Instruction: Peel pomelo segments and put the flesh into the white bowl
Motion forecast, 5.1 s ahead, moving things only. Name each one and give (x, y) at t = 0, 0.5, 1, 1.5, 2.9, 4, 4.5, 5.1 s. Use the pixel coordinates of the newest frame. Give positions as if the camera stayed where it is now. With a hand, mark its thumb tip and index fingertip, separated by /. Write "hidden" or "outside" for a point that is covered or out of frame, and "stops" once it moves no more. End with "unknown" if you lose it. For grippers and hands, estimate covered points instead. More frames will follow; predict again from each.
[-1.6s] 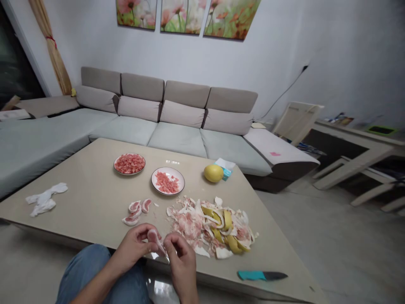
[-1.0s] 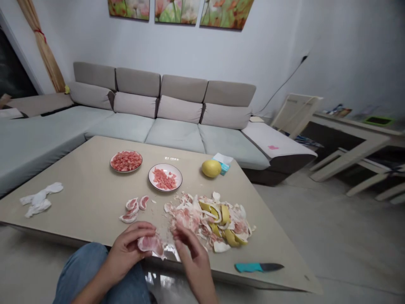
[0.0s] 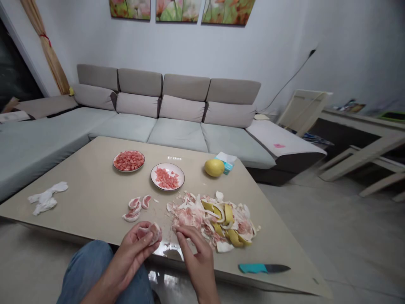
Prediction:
pink pomelo segment: (152, 234) (152, 245) (156, 281) (154, 231) (149, 253) (146, 247) (153, 249) (149, 249)
left hand: (153, 233)/(153, 227) (158, 247)/(158, 244) (158, 287)/(162, 279) (151, 226)/(156, 227) (149, 253)/(153, 232) (147, 243)/(152, 228) (154, 241)/(156, 230) (149, 240)/(156, 227)
right hand: (181, 234)/(176, 230) (172, 245)/(168, 252) (179, 231)/(174, 236) (199, 223)/(197, 227) (165, 272)/(155, 272) (160, 274)/(153, 273) (162, 277)/(155, 285) (203, 228)/(202, 231)

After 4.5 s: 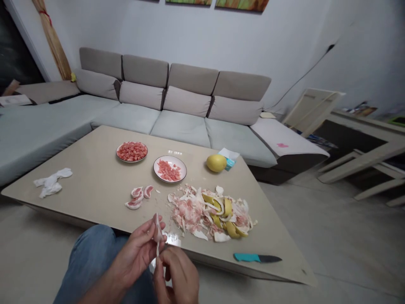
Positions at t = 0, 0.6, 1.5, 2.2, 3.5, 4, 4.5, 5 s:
pink pomelo segment: (157, 234) (154, 234) (156, 241) (156, 252) (153, 245) (151, 243) (151, 245) (139, 254)
left hand: (158, 227)/(160, 217) (154, 225)/(160, 215) (158, 244)/(163, 228) (159, 244)/(165, 229) (155, 233)/(160, 232) (150, 234)/(157, 232) (152, 236)/(159, 237) (145, 222)/(138, 274)
right hand: (166, 259)/(159, 265) (203, 219)/(202, 222) (168, 242)/(161, 241) (163, 243)/(166, 253) (162, 248)/(157, 238) (160, 246)/(154, 244) (160, 246)/(156, 255) (154, 251)/(147, 234)

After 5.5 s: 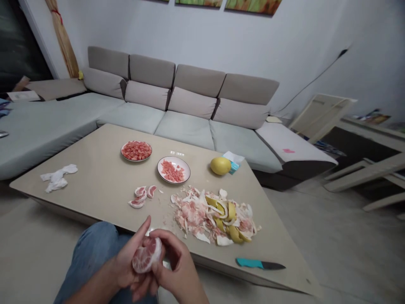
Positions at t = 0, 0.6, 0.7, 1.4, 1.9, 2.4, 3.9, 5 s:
pink pomelo segment: (147, 255) (162, 247) (163, 247) (160, 244) (162, 242) (163, 243) (149, 253) (144, 244)
left hand: (151, 220)/(155, 259) (159, 260)/(164, 238) (159, 262)/(165, 239) (156, 256)/(166, 236) (157, 250)/(166, 233) (153, 237)/(167, 234) (148, 234)/(158, 241) (150, 241)/(159, 231)
right hand: (150, 263)/(150, 235) (170, 232)/(167, 227) (175, 229)/(169, 228) (156, 245)/(161, 223) (162, 246)/(164, 220) (169, 246)/(166, 219) (158, 251)/(157, 260) (203, 209)/(205, 222)

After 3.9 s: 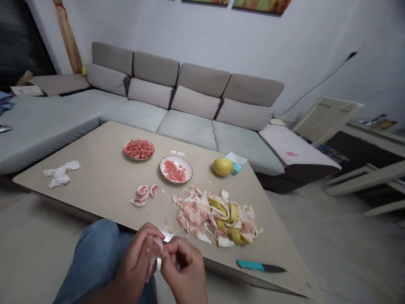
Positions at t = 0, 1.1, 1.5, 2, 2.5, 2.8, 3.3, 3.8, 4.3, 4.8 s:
pink pomelo segment: (153, 253) (148, 244) (150, 240) (156, 242) (155, 254) (155, 259) (152, 264) stops
left hand: (153, 234)/(162, 241) (154, 241)/(163, 231) (161, 241)/(161, 231) (163, 246)/(164, 243) (166, 259)/(163, 262) (162, 269)/(157, 272) (163, 277)/(154, 273) (163, 280)/(154, 277) (160, 279)/(155, 277) (156, 272)/(154, 275)
right hand: (161, 251)/(160, 260) (206, 210)/(208, 223) (215, 212)/(215, 215) (186, 234)/(180, 235) (174, 257)/(167, 266) (176, 263)/(168, 274) (170, 267)/(161, 271) (170, 273)/(161, 275) (169, 278)/(161, 278) (167, 281)/(163, 278)

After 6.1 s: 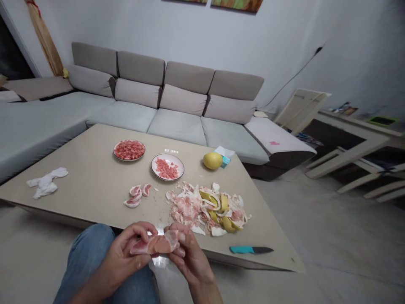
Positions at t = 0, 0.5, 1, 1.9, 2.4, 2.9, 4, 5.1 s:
pink pomelo segment: (153, 246) (147, 245) (153, 255) (152, 247) (144, 239) (149, 245) (154, 246) (148, 245)
left hand: (149, 256)/(145, 244) (160, 254)/(157, 228) (163, 253)/(163, 252) (159, 247)/(158, 242) (141, 220)/(154, 227) (157, 225)/(162, 231) (160, 242)/(160, 254) (157, 241)/(155, 251)
right hand: (178, 231)/(174, 239) (164, 234)/(162, 237) (166, 234)/(165, 242) (169, 224)/(170, 230) (202, 202)/(197, 198) (156, 248)/(154, 226) (162, 241)/(161, 239) (165, 245)/(163, 236)

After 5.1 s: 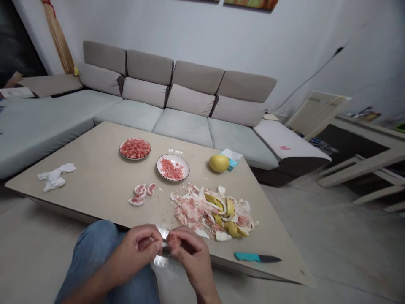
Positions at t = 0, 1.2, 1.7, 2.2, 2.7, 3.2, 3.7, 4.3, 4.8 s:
pink pomelo segment: (154, 245) (158, 237) (155, 239) (156, 239) (158, 232) (159, 224) (156, 226) stops
left hand: (163, 242)/(161, 252) (164, 232)/(164, 236) (166, 245)/(166, 234) (165, 245)/(165, 234) (161, 229)/(163, 225) (160, 217)/(160, 222) (169, 230)/(166, 222) (168, 228)/(165, 225) (172, 225)/(167, 227)
right hand: (171, 247)/(168, 237) (167, 241)/(166, 236) (170, 244)/(166, 235) (171, 243)/(166, 241) (174, 236)/(170, 234) (175, 222)/(170, 220) (170, 226)/(166, 221) (171, 220)/(171, 229) (198, 209)/(194, 205)

